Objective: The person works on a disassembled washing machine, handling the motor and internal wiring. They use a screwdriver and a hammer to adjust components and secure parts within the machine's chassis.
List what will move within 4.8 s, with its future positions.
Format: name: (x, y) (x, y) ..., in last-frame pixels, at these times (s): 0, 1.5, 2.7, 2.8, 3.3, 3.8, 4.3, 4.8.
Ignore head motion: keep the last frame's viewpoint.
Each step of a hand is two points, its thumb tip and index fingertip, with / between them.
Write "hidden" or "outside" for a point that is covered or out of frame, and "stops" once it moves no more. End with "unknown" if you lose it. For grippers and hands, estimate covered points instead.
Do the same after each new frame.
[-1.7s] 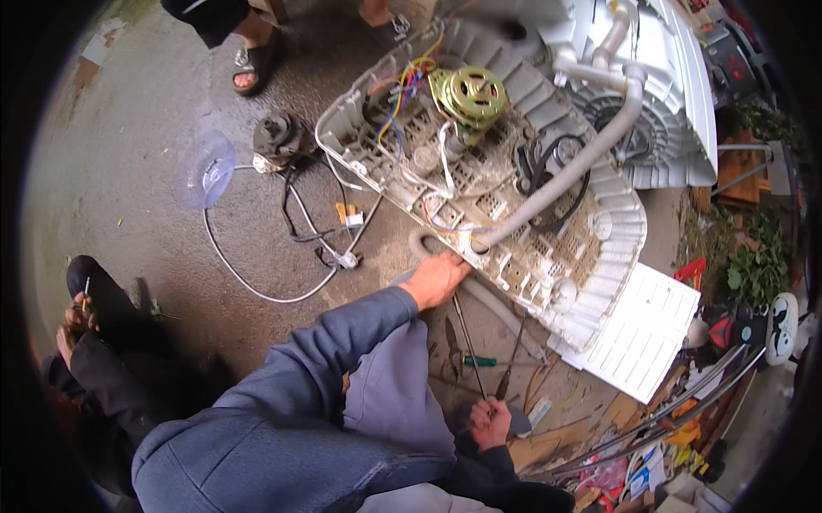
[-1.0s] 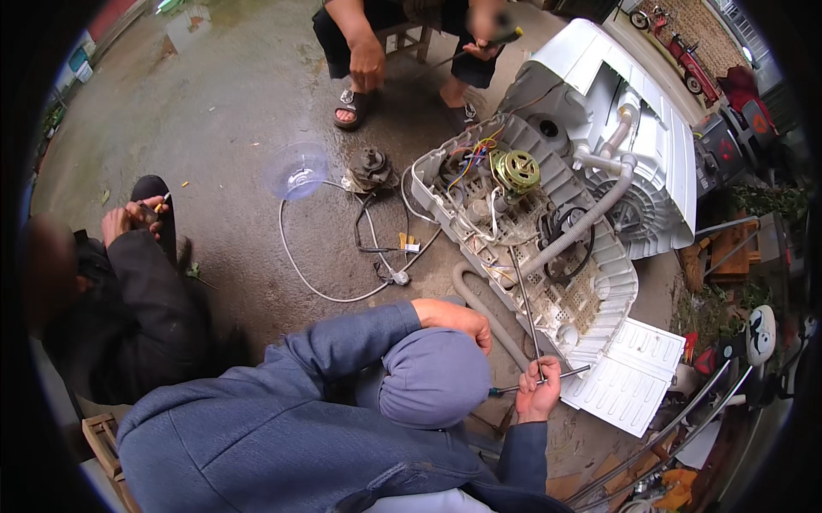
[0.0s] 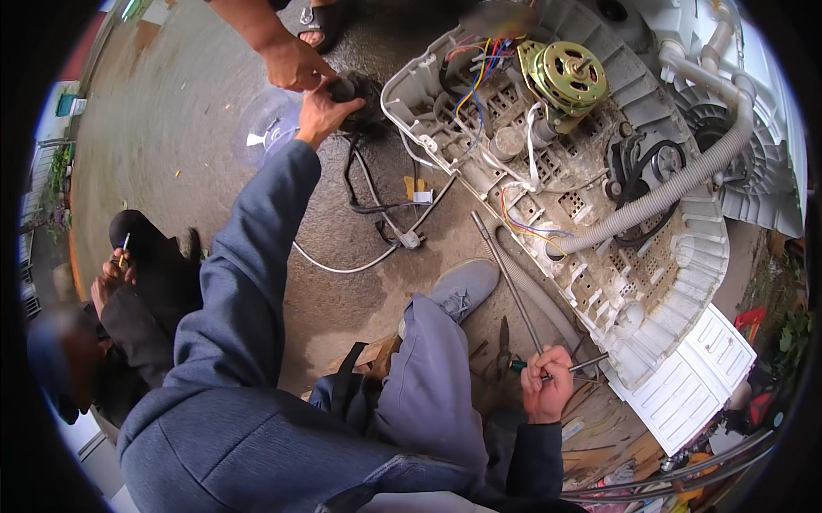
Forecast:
long steel T-handle socket wrench: (514, 292) (407, 261) (475, 278) (490, 283) (499, 267) stops
short dark T-handle socket wrench: (488, 381) (488, 381) (488, 381) (488, 381) (488, 381) (501, 402) (441, 263) (382, 252)
old dark electric motor: (352, 105) (336, 213) stops
gray bell-shaped metal coupling: (340, 91) (321, 206) (324, 202) (323, 199) (320, 197) (328, 203) stops
left hand: (357, 103)/(334, 86) (321, 214)/(323, 193) (313, 209)/(308, 194) (311, 207)/(307, 192) (306, 204)/(303, 190) (321, 211)/(318, 194) (328, 212)/(328, 187) (328, 217)/(331, 196)
right hand: (549, 362)/(541, 365) (472, 293)/(458, 286) (512, 316)/(501, 306) (523, 321)/(514, 311) (465, 371)/(456, 377) (482, 394)/(476, 395) (492, 334)/(492, 328) (445, 288)/(446, 287)

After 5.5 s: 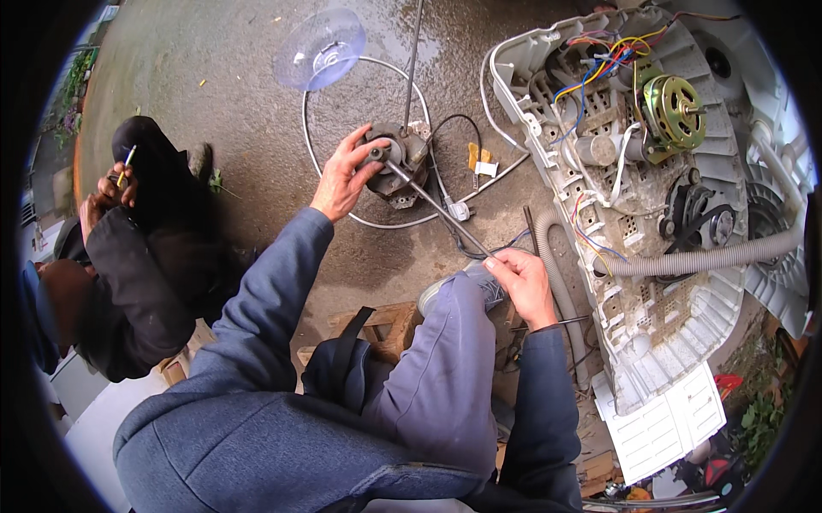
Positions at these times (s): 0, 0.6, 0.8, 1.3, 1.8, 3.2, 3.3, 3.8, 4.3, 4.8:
long steel T-handle socket wrench: (538, 262) (538, 262) (538, 262) (538, 262) (538, 262) (538, 262) (538, 262) (534, 265) (470, 253) (456, 230)
short dark T-handle socket wrench: (441, 212) (451, 224) (446, 228) (450, 227) (443, 229) (508, 342) stops
gray bell-shaped metal coupling: (384, 154) (375, 166) (372, 169) (381, 165) (376, 175) (376, 154) (374, 154) (378, 160) stops
left hand: (378, 165)/(386, 141) (387, 183)/(369, 126) (393, 178)/(381, 134) (396, 165)/(402, 136) (388, 168)/(402, 143) (389, 144)/(399, 126) (388, 146)/(397, 127) (397, 171)/(399, 132) (390, 198)/(400, 136) (389, 195)/(402, 132)
right hand: (491, 261)/(489, 260) (516, 256)/(515, 255) (505, 257)/(508, 265) (500, 256)/(508, 268) (500, 256)/(510, 268) (502, 395)/(505, 390) (500, 393)/(503, 382) (557, 317)/(546, 319) (535, 285)/(526, 296) (522, 254)/(514, 269)

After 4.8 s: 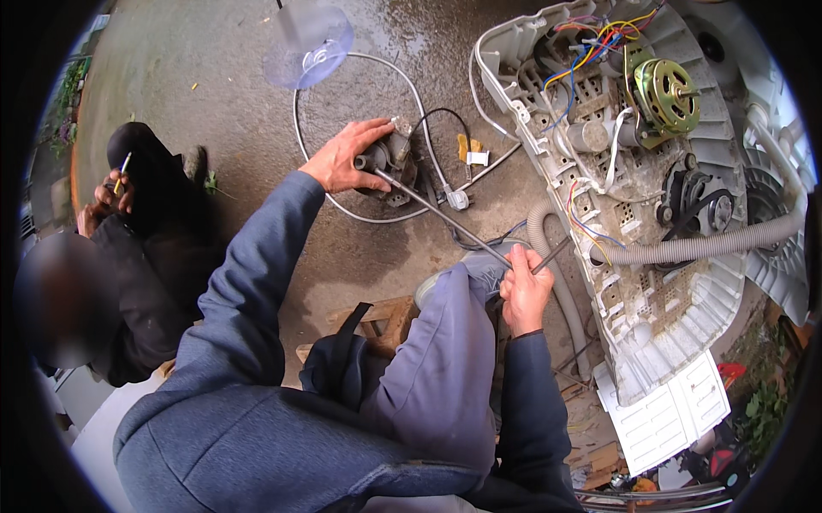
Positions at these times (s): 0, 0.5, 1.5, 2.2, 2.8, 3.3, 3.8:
long steel T-handle socket wrench: (450, 222) (454, 212) (461, 199) (479, 227) (469, 229) (467, 234) (489, 209)
old dark electric motor: (387, 164) (387, 165) (390, 158) (398, 206) (396, 205) (390, 201) (390, 199)
gray bell-shaped metal coupling: (370, 160) (369, 149) (372, 138) (388, 179) (388, 174) stops
left hand: (382, 189)/(393, 125) (392, 146)/(395, 124) (377, 128)/(392, 119) (398, 163)/(405, 166) (394, 156)/(402, 162) stops
right hand: (518, 245)/(511, 260) (513, 230)/(527, 253) (522, 226)/(532, 247) (549, 249)/(560, 262) (548, 252)/(555, 273) (505, 280)/(503, 265) (569, 253)/(569, 233)

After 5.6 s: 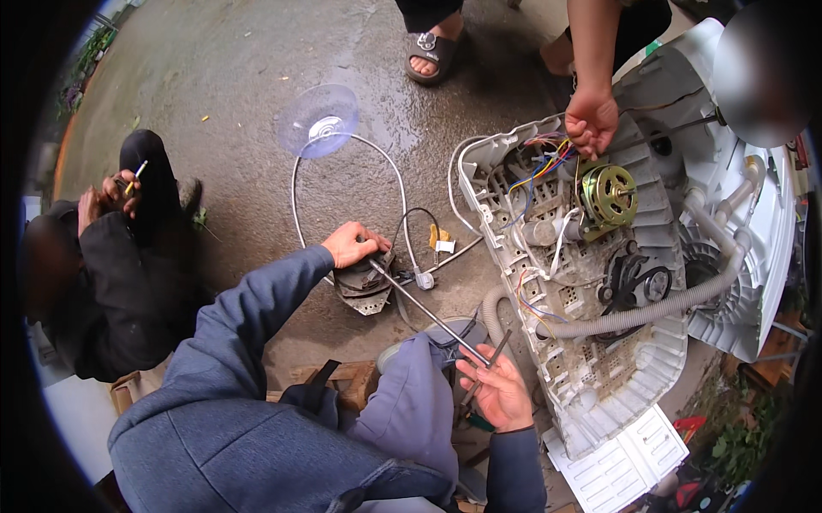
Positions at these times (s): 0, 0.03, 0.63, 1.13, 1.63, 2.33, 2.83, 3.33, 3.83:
right hand: (481, 370)/(489, 342) (479, 373)/(485, 346) (492, 353)/(487, 330) (487, 357)/(533, 309) (484, 355)/(477, 346) (482, 362)/(485, 339) (485, 366)/(473, 335) (464, 373)/(463, 354) (472, 365)/(485, 349)

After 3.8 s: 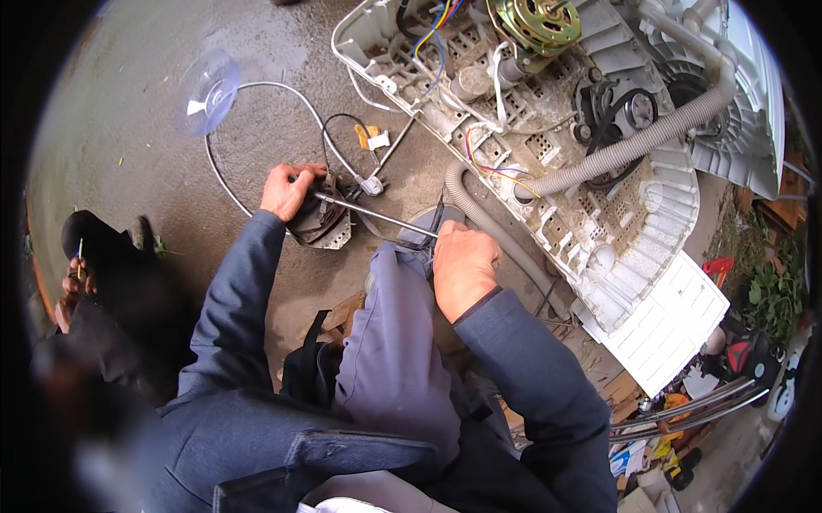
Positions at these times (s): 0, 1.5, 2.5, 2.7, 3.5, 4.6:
long steel T-handle socket wrench: (388, 219) (479, 274) (477, 264) stops
old dark electric motor: (320, 217) (317, 200) (311, 184) (317, 183) (310, 183) (320, 183)
gray bell-shaped metal coupling: (306, 192) (296, 181) (297, 169) (299, 172) (290, 191) (303, 187)
dark-handled flat screwdriver: hidden (532, 328) (538, 401) (537, 385) (366, 230) (370, 236)
left hand: (307, 175)/(318, 175) (283, 170)/(292, 163) (310, 154)/(309, 150) (314, 152)/(306, 145) (312, 218)/(287, 152) (321, 215)/(301, 160)
right hand: (459, 258)/(466, 235) (516, 304)/(501, 309) (531, 420)/(537, 424) (535, 406)/(544, 410) (417, 261)/(409, 233) (421, 281)/(415, 269)

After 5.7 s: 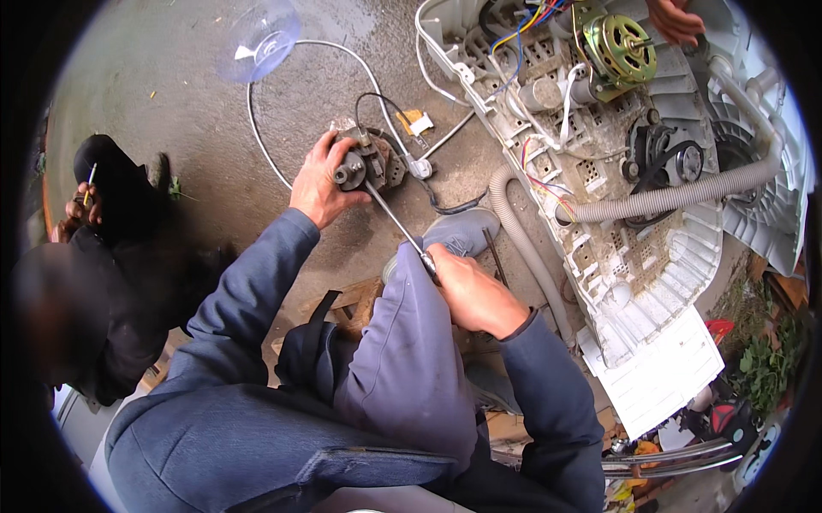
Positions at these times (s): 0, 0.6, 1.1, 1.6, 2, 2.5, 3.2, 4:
old dark electric motor: (370, 159) (351, 157) (351, 157) (351, 157) (351, 157) (351, 157) (346, 158) (363, 171)
gray bell-shaped metal coupling: (349, 171) (296, 152) (316, 152) (408, 186) (451, 171) (483, 161) stops
dark-handled flat screwdriver: (406, 233) (404, 219) (512, 315) (543, 331) stops
left hand: (361, 199)/(353, 141) (330, 166)/(303, 123) (285, 154)/(351, 132) (423, 225)/(413, 178) (442, 193)/(448, 156) (411, 222)/(426, 191) (292, 141)/(297, 137) (319, 171)/(312, 163)
right hand: (434, 278)/(435, 263) (450, 269)/(457, 264) (496, 341)/(504, 341) (500, 326)/(520, 309) (498, 322)/(509, 305) (501, 315)/(514, 305) (519, 330)/(525, 327) (467, 326)/(476, 322)

